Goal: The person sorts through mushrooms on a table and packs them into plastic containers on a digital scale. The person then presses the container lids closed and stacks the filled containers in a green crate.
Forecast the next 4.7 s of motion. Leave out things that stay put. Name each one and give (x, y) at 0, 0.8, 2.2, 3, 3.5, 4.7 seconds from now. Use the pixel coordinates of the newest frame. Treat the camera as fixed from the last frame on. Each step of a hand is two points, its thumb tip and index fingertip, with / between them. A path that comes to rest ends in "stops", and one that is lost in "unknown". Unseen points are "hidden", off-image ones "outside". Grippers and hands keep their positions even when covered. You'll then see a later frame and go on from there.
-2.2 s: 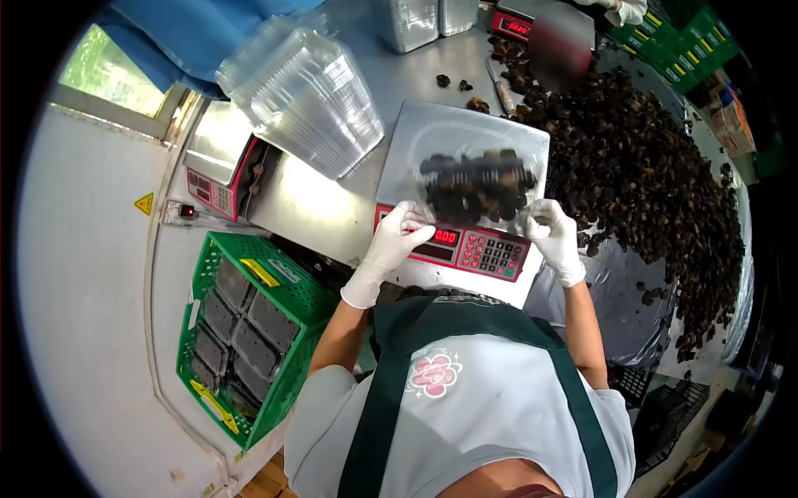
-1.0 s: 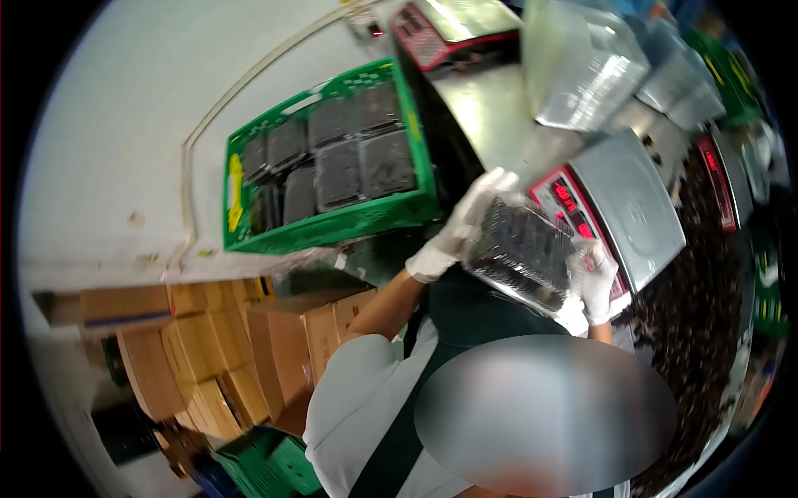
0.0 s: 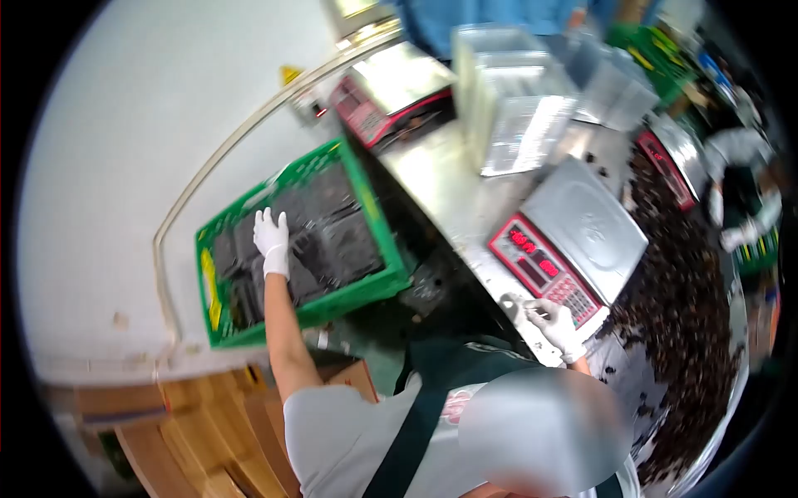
left hand: (283, 216)/(266, 208) (519, 102)/(511, 90) (631, 364)/(646, 350) (683, 311)/(695, 285) (649, 348)/(660, 349) (613, 377)/(626, 367)
right hand: (528, 314)/(528, 307) (587, 369)/(587, 366) (647, 391)/(659, 401) (690, 311)/(705, 304) (655, 361)/(666, 352) (643, 395)/(653, 392)

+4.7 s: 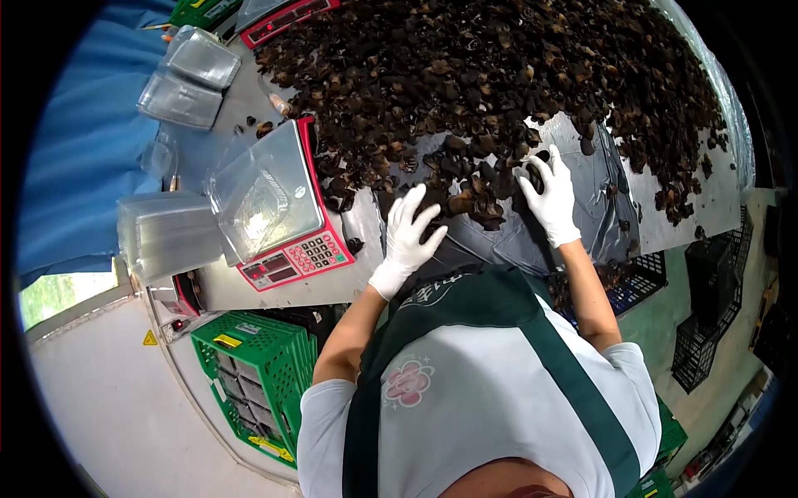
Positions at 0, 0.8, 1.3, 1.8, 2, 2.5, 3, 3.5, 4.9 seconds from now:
handful of dark mushrooms: (466, 189) (466, 189) (469, 232) (467, 228) (475, 227) (464, 224) (465, 230) (472, 168) (242, 215)
left hand: (442, 229)/(437, 208) (440, 217)/(419, 183) (432, 230)/(430, 217) (444, 271)/(443, 236) (443, 244)/(427, 206) (430, 192)/(420, 169) (449, 268)/(436, 211) (475, 193)/(453, 133) (253, 232)/(224, 198)
right hand: (523, 179)/(533, 159) (513, 152)/(521, 125) (533, 211)/(536, 198) (501, 248)/(504, 221) (532, 242)/(549, 201) (497, 225)/(518, 187) (496, 267)/(497, 205) (474, 203)/(493, 141) (260, 238)/(231, 198)

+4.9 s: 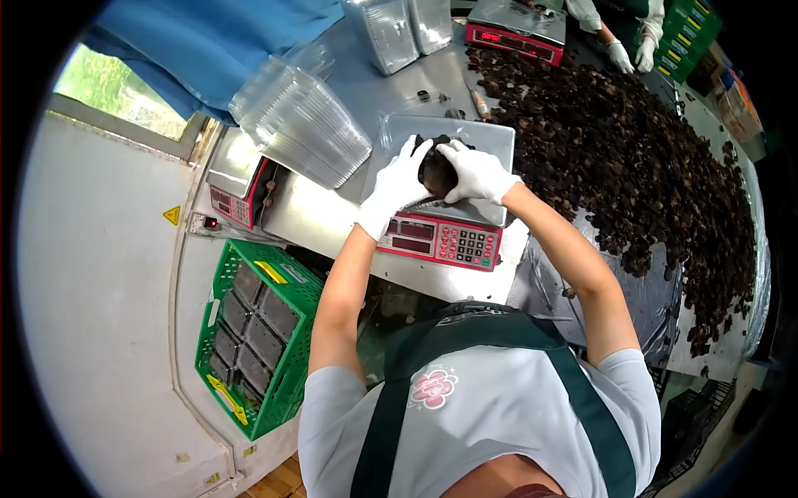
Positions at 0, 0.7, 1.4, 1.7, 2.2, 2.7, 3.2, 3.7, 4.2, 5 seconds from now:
clear plastic clamshell container: (436, 172) (436, 172) (438, 166) (433, 162) (438, 167) (439, 181) (396, 273) (338, 327) (208, 395) (211, 397)
handful of dark mushrooms: (438, 168) (425, 164) (425, 164) (425, 164) (432, 162) (433, 179) (389, 275) (328, 330) (210, 395) (211, 397)
left hand: (436, 189)/(428, 141) (394, 166)/(400, 143) (362, 116)/(366, 116) (357, 125)/(370, 119) (397, 199)/(387, 185) (395, 218)/(391, 208) (357, 257)/(335, 244) (295, 325)/(306, 295) (209, 398)/(217, 388) (243, 172)/(225, 157)
right hand: (449, 200)/(441, 146) (551, 253)/(561, 239) (475, 195)/(495, 154) (457, 176)/(476, 137) (482, 174)/(486, 168) (481, 209)/(483, 206) (447, 237)/(443, 239) (367, 304)/(368, 301) (357, 322)/(353, 318) (402, 302)/(406, 298)

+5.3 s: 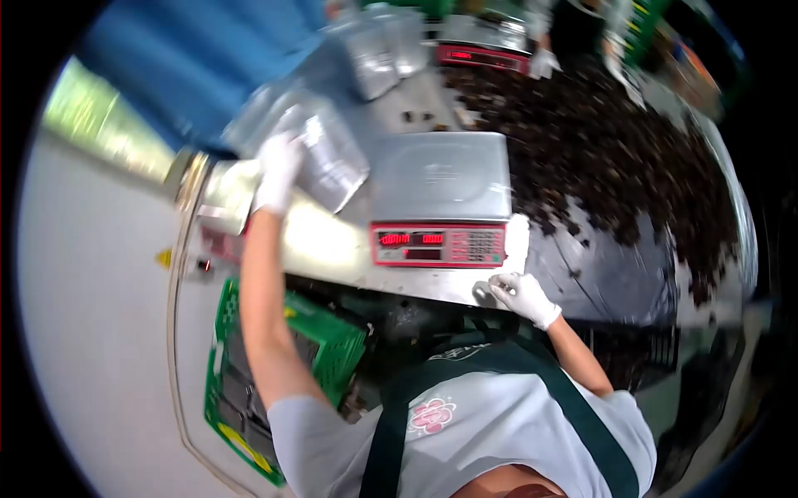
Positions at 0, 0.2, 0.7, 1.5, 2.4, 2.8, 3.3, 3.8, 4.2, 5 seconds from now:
clear plastic clamshell container: hidden (313, 152) (435, 166) (460, 175) stops
left hand: (298, 137)/(297, 142) (288, 139)/(275, 134) (447, 202)/(433, 194) (591, 221)/(593, 201) (593, 250)/(599, 241) (596, 217)/(597, 197) (592, 277)/(598, 261) (592, 236)/(589, 205) (586, 271)/(591, 255) (588, 228)/(587, 209)
right hand: (492, 287)/(492, 284) (534, 286)/(534, 283) (601, 274)/(601, 273) (606, 219)/(612, 200) (600, 252)/(602, 244) (626, 206)/(634, 193) (599, 270)/(604, 254) (614, 229)/(623, 218) (617, 219)/(619, 213) (690, 296)/(694, 297)

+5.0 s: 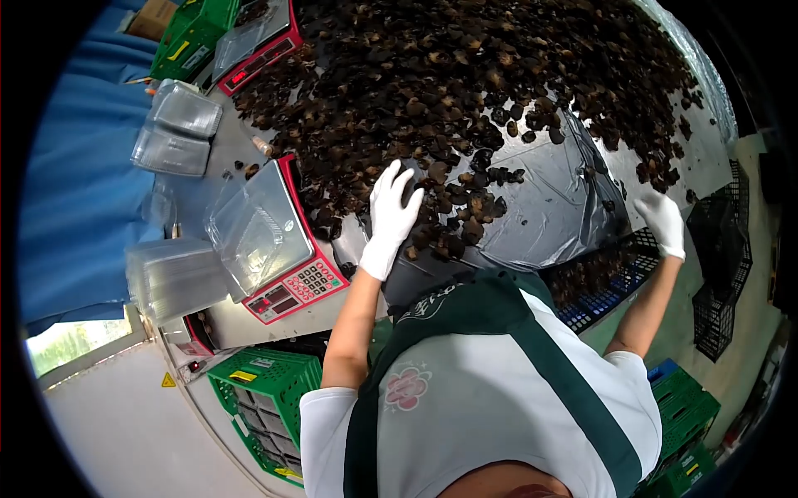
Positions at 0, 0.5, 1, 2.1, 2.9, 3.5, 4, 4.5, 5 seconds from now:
handful of dark mushrooms: hidden hidden (446, 231) (450, 236) (287, 224) (263, 239) stops
handful of dark mushrooms: hidden hidden hidden hidden (439, 214) (439, 214) (457, 211) (499, 195) (522, 213)
left hand: (421, 193)/(409, 172) (457, 236)/(453, 217) (434, 265)/(406, 214) (460, 260)/(469, 234) (295, 214)/(282, 209) (286, 225)/(261, 218) (469, 251)/(453, 201) (503, 218)/(490, 162) (513, 226)/(532, 205)
right hand: (636, 202)/(645, 197) (468, 201)/(477, 177) (502, 227)/(515, 178) (486, 249)/(494, 207) (494, 196)/(503, 163) (463, 230)/(457, 206) (470, 209)/(472, 187) (505, 214)/(518, 176) (525, 227)/(535, 189)

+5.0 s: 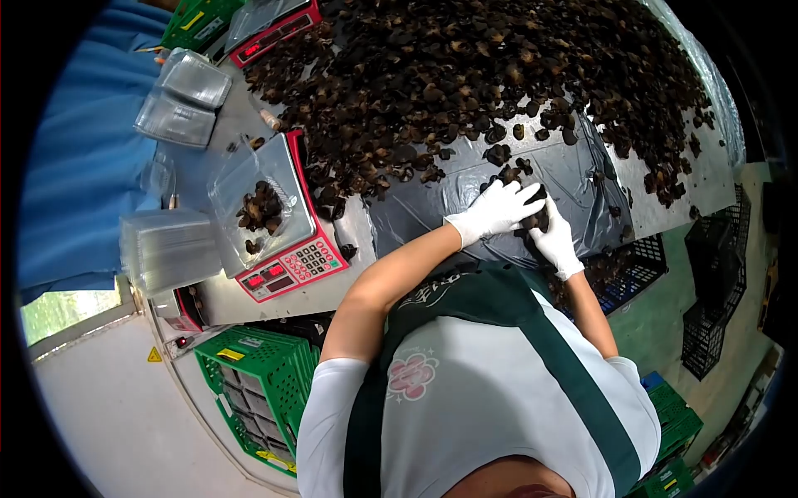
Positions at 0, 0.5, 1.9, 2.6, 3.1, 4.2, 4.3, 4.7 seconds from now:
handful of dark mushrooms: (530, 209) (464, 179) (256, 211) stops
small handful of dark mushrooms: hidden hidden hidden (448, 216) (431, 199) (249, 220) stops
left hand: (520, 221)/(541, 202) (470, 176)/(471, 162) (440, 164)/(433, 144) (441, 210)/(441, 205) (409, 183)/(429, 173) (202, 235)/(192, 232) (192, 249)/(186, 246) (190, 243)/(191, 238)
right hand: (531, 224)/(545, 187) (514, 220)/(533, 182) (494, 210)/(493, 202) (505, 165)/(505, 155) (443, 220)/(429, 196) (474, 201)/(473, 189) (471, 202)/(469, 192) (461, 201)/(457, 193)

